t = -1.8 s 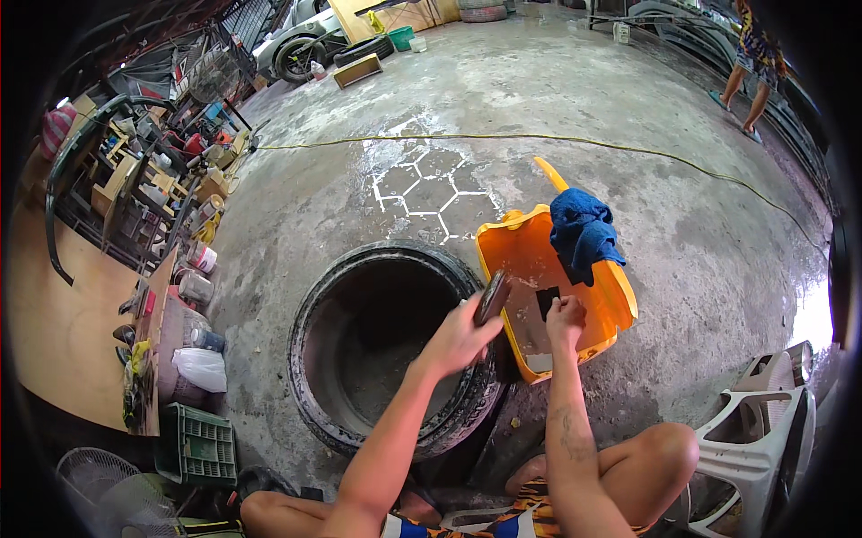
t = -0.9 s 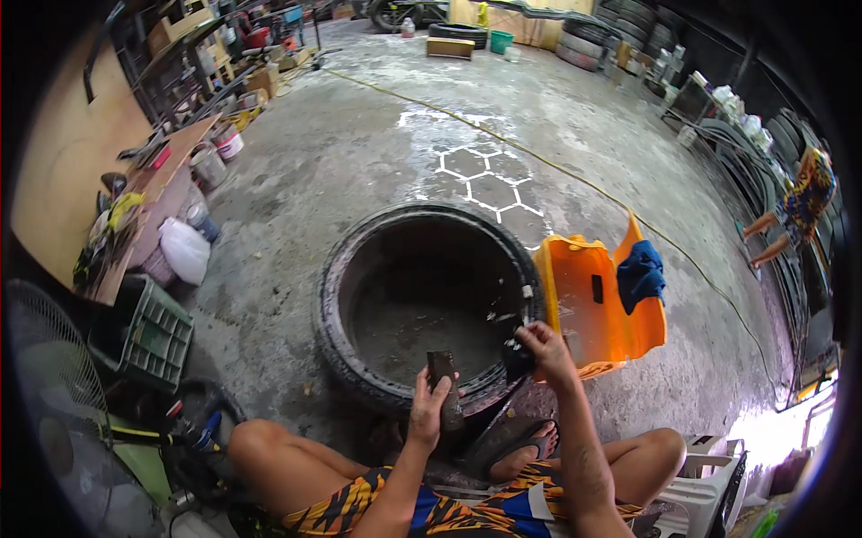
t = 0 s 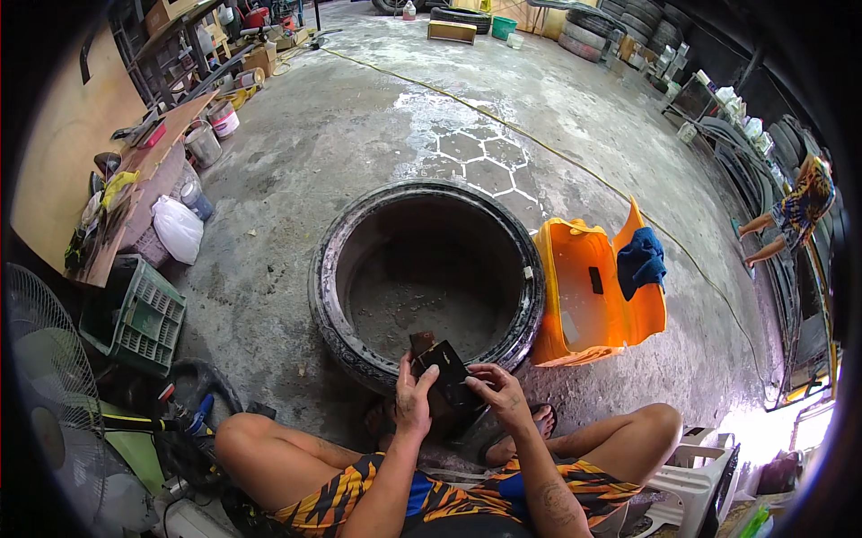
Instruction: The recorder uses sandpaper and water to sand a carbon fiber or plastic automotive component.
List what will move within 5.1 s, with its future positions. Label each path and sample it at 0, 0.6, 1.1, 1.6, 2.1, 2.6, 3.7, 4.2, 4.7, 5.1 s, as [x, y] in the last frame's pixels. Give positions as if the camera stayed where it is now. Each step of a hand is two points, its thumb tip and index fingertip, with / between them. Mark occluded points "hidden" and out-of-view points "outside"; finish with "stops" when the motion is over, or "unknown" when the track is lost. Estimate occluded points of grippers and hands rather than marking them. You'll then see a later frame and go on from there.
brown sanding block: [424, 352] [422, 364] [432, 364] [435, 365] [426, 376] [437, 381] [430, 378] [425, 355] [435, 360] [422, 366]
black sandpaper sheet: [448, 377] [437, 372] [458, 387] [459, 387] [494, 379] [514, 374] [468, 390] [502, 385] [497, 386] [494, 390]
left hand: [434, 368]/[422, 348] [433, 365]/[420, 351] [441, 370]/[422, 343] [453, 374]/[426, 343] [412, 365]/[422, 346] [434, 368]/[438, 354] [425, 365]/[419, 342] [408, 368]/[398, 361] [431, 371]/[434, 360] [429, 365]/[428, 352]
right hand: [472, 378]/[471, 373] [446, 398]/[451, 389] [466, 357]/[460, 368] [465, 354]/[465, 363] [507, 376]/[508, 368] [496, 387]/[496, 363] [461, 365]/[460, 366] [515, 355]/[507, 357] [502, 358]/[494, 358] [503, 363]/[497, 364]

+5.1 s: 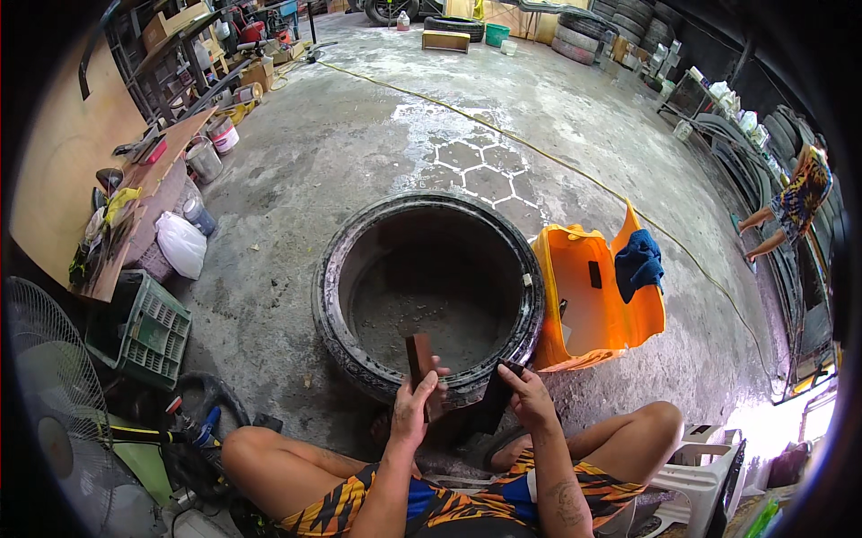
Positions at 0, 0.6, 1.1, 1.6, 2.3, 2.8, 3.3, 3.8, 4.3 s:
brown sanding block: [424, 374] [432, 384] [446, 387] [453, 388] [452, 384] [446, 378] [460, 379] [447, 389] [470, 380]
black sandpaper sheet: [496, 395] [490, 396] [466, 396] [464, 394] [453, 378] [447, 374] [461, 373] [449, 384] [473, 377]
long carbon fiber trim piece: [478, 445] [478, 445] [478, 445] [478, 445] [478, 445] [566, 393] [609, 412] [556, 433] [555, 432]
left hand: [431, 373]/[430, 361] [434, 382]/[424, 347] [461, 384]/[438, 353] [460, 384]/[441, 355] [459, 373]/[435, 344] [458, 378]/[433, 348] [470, 373]/[448, 339] [458, 384]/[438, 351] [478, 380]/[469, 346]
right hand: [504, 369]/[498, 370] [495, 357]/[492, 366] [486, 361]/[486, 371] [477, 359]/[476, 365] [523, 381]/[537, 384] [503, 387]/[522, 374] [507, 381]/[531, 351] [485, 416]/[501, 385] [485, 415]/[506, 379]

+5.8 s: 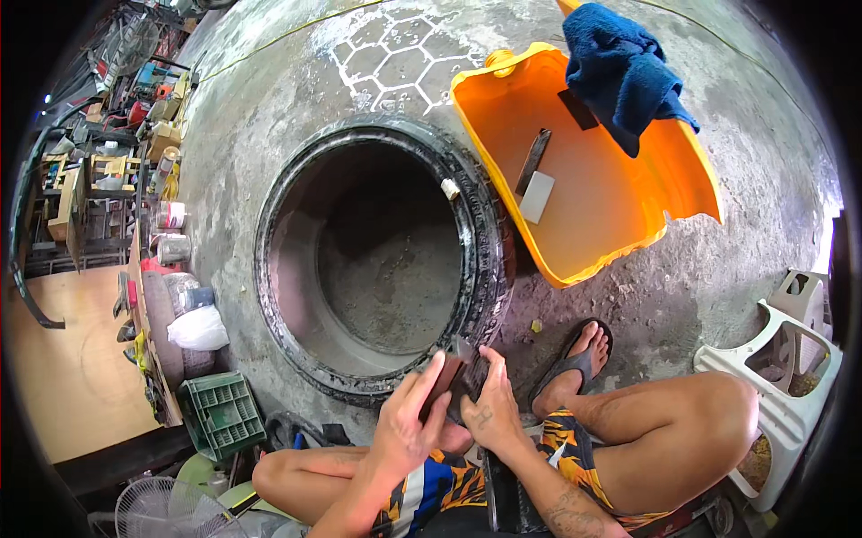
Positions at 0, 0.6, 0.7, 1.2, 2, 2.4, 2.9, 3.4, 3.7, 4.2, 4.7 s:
brown sanding block: [442, 381] [447, 371] [444, 331] [449, 359] [457, 332] [453, 349] [462, 327] [445, 372] [447, 371] [450, 374] [451, 342]
black sandpaper sheet: [443, 378] [449, 368] [445, 328] [451, 356] [459, 329] [455, 346] [464, 324] [446, 369] [448, 369] [451, 371] [452, 340]
long carbon fiber trim piece: [496, 457] [501, 459] [502, 456] [503, 449] [502, 451] [507, 450] stops
left hand: [449, 381]/[445, 339] [453, 380]/[448, 337] [447, 342]/[441, 302] [455, 368]/[454, 325] [456, 346]/[458, 302] [456, 361]/[456, 321] [462, 342]/[463, 299] [449, 388]/[447, 346] [455, 376]/[453, 334] [453, 381]/[452, 341] [450, 354]/[442, 311]

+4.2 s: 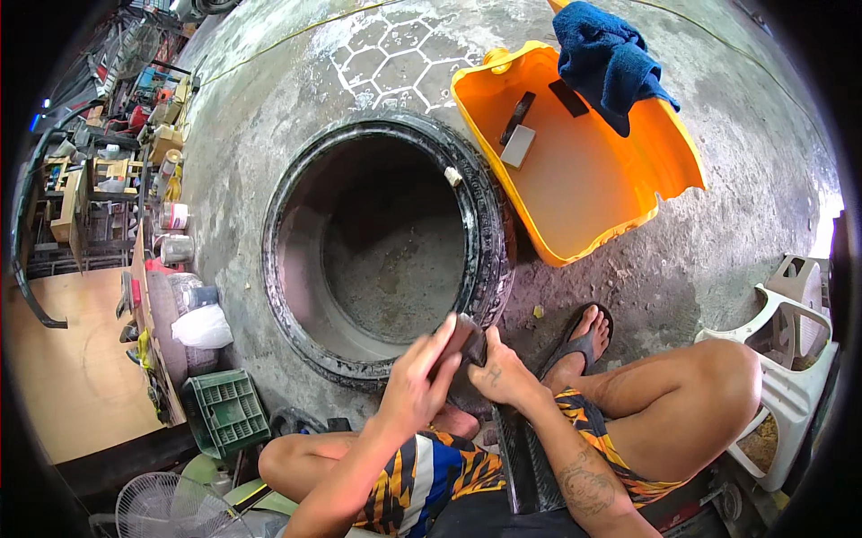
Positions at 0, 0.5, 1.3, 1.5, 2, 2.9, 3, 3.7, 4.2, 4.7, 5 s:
brown sanding block: [454, 347] [453, 318] [453, 351] [446, 298] [437, 359] [417, 326] [421, 338] [454, 302] [448, 318] [456, 301] [453, 300]
black sandpaper sheet: [455, 344] [455, 315] [455, 348] [449, 294] [439, 355] [419, 322] [423, 333] [455, 299] [449, 316] [457, 299] [454, 297]
left hand: [457, 354]/[456, 314] [453, 330]/[445, 288] [457, 358]/[455, 314] [447, 306]/[435, 270] [438, 371]/[426, 330] [425, 333]/[403, 301] [432, 345]/[410, 310] [455, 317]/[449, 276] [453, 335]/[447, 294] [457, 317]/[454, 276] [453, 318]/[451, 279]

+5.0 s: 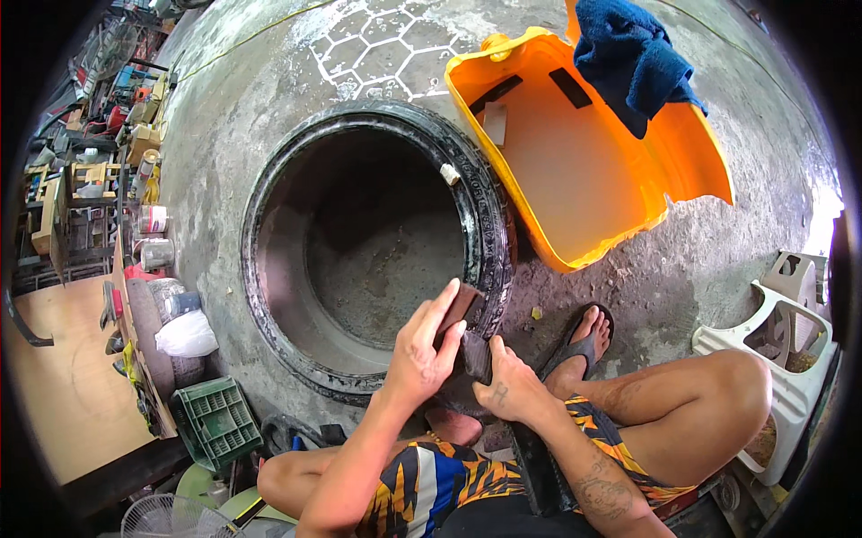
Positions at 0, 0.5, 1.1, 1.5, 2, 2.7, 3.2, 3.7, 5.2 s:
brown sanding block: [457, 313] [428, 355] [449, 352] [439, 325] [447, 352] [456, 325] [424, 347] [460, 313] [460, 319]
black sandpaper sheet: [458, 311] [429, 352] [450, 349] [440, 322] [448, 350] [457, 322] [426, 345] [461, 311] [462, 317]
left hand: [457, 333]/[454, 291] [438, 357]/[431, 318] [453, 354]/[447, 316] [442, 331]/[427, 296] [454, 354]/[443, 317] [462, 332]/[452, 292] [431, 355]/[409, 319] [464, 330]/[456, 287] [461, 334]/[458, 292]

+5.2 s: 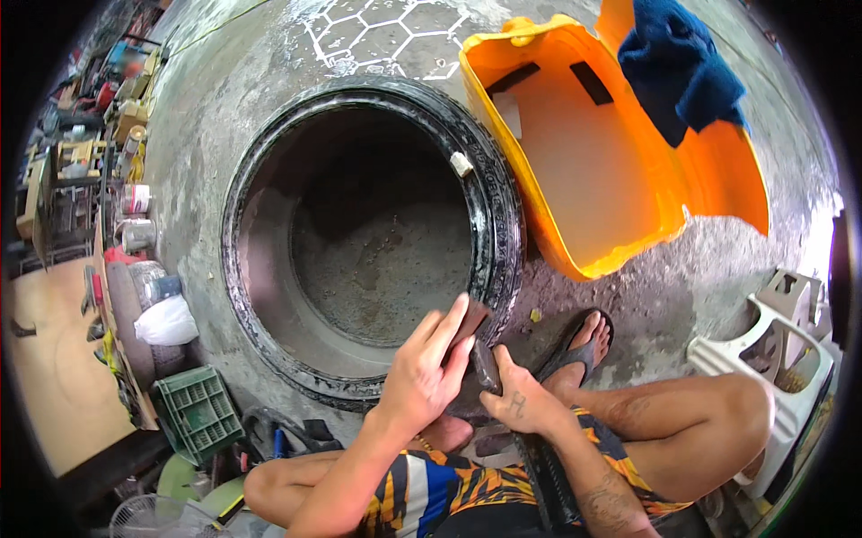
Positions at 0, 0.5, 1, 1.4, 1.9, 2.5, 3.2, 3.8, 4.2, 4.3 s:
brown sanding block: [466, 328] [455, 345] [471, 324] [459, 344] [398, 394] [383, 426] [367, 433] [383, 433] [366, 434] [359, 443]
black sandpaper sheet: [467, 325] [457, 343] [473, 321] [460, 343] [399, 392] [383, 426] [367, 433] [393, 427] [441, 398] [503, 312]
long carbon fiber trim piece: [533, 448] [537, 448] [534, 449] [536, 449] [534, 470] [564, 324] [483, 303] [403, 452] stops
left hand: [465, 344]/[465, 298] [459, 352]/[464, 308] [473, 342]/[475, 294] [465, 352]/[473, 304] [366, 371]/[396, 352] [353, 423]/[364, 382] [345, 425]/[351, 397] [364, 431]/[356, 398] [340, 430]/[332, 405] [341, 435]/[330, 412]
right hand: [485, 393]/[494, 360] [477, 396]/[490, 361] [485, 396]/[495, 363] [484, 393]/[496, 359] [473, 367]/[508, 326] [494, 196]/[509, 165] [478, 173]/[512, 133] [402, 453]/[405, 415] [463, 404]/[462, 385] [522, 345]/[517, 315]

